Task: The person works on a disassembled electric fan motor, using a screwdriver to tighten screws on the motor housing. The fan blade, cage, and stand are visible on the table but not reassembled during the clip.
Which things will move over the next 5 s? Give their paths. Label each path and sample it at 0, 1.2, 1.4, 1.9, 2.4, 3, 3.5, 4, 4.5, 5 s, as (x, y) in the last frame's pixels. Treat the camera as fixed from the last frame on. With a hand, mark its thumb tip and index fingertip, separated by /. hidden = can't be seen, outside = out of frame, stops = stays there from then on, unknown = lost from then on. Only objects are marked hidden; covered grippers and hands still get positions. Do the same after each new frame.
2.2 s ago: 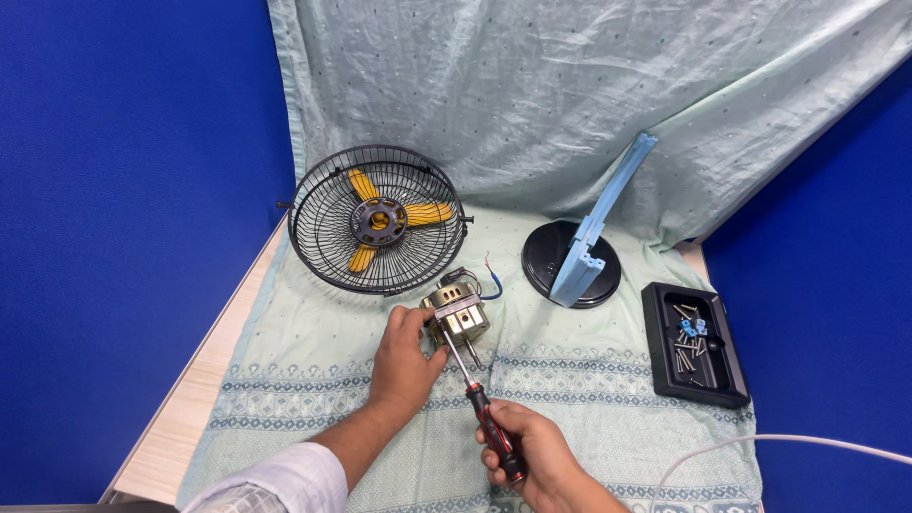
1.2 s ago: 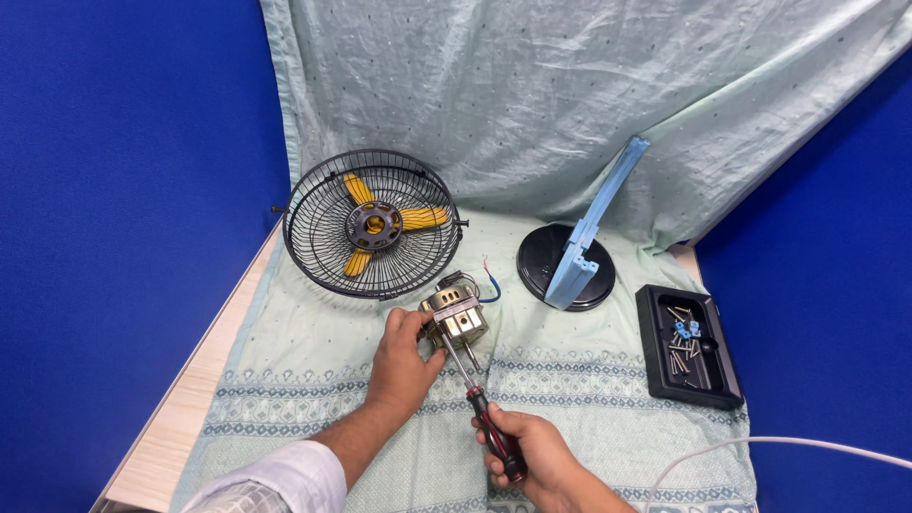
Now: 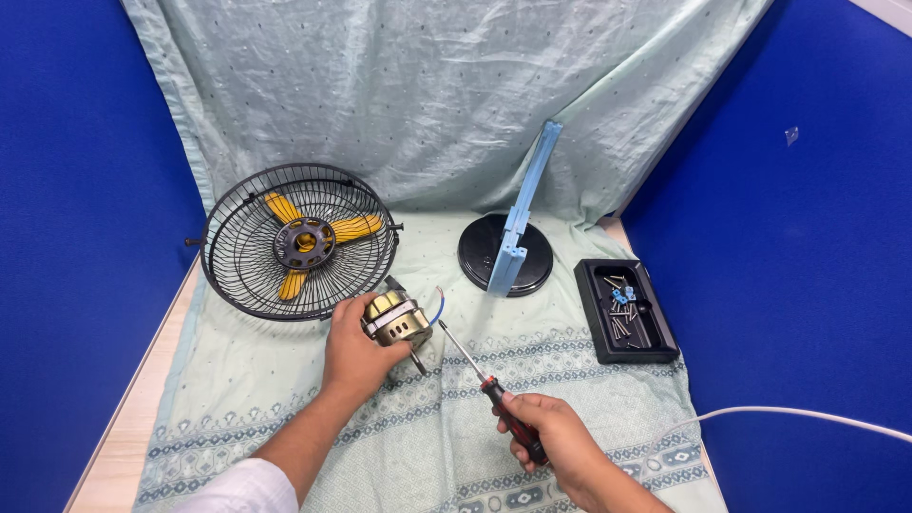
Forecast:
red and black screwdriver: (493, 389) (463, 388) (464, 390) (466, 391) (462, 390) stops
left hand: (406, 343)/(372, 295) (413, 364)/(381, 331) (411, 363)/(379, 332) (414, 363)/(386, 334) (412, 360)/(384, 333) stops
right hand: (508, 395)/(503, 424) (475, 409)/(473, 405) (477, 413)/(477, 407) (478, 413)/(478, 408) (477, 413)/(477, 408) (479, 413)/(483, 392) (474, 419)/(488, 407) (483, 397)/(488, 405) (485, 390)/(480, 415) (479, 394)/(481, 421)

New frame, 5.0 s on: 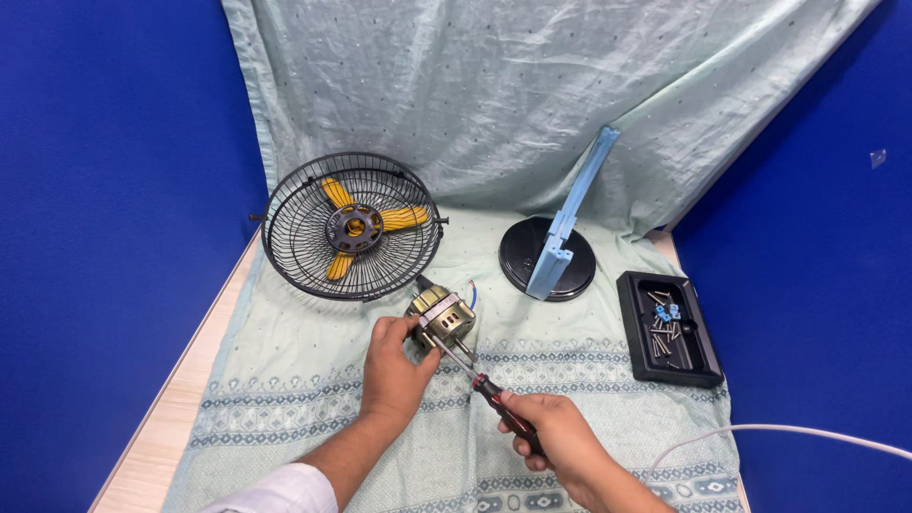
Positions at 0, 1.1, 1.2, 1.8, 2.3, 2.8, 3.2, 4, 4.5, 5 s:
red and black screwdriver: (486, 386) (481, 390) (479, 389) (485, 372) (488, 381) (513, 379) (502, 379) stops
left hand: (437, 352)/(416, 321) (438, 347)/(419, 318) (438, 347)/(419, 320) (435, 344)/(416, 317) (439, 350)/(407, 306) (441, 349)/(405, 307) (446, 335)/(413, 289) (454, 338)/(429, 296) stops
right hand: (506, 396)/(505, 423) (496, 391)/(492, 415) (481, 411)/(498, 413) (494, 389)/(493, 400) (498, 400)/(497, 407) (522, 402)/(519, 407) (511, 403)/(506, 405) (503, 397)/(502, 397) (508, 396)/(505, 395) (504, 407)/(521, 390)

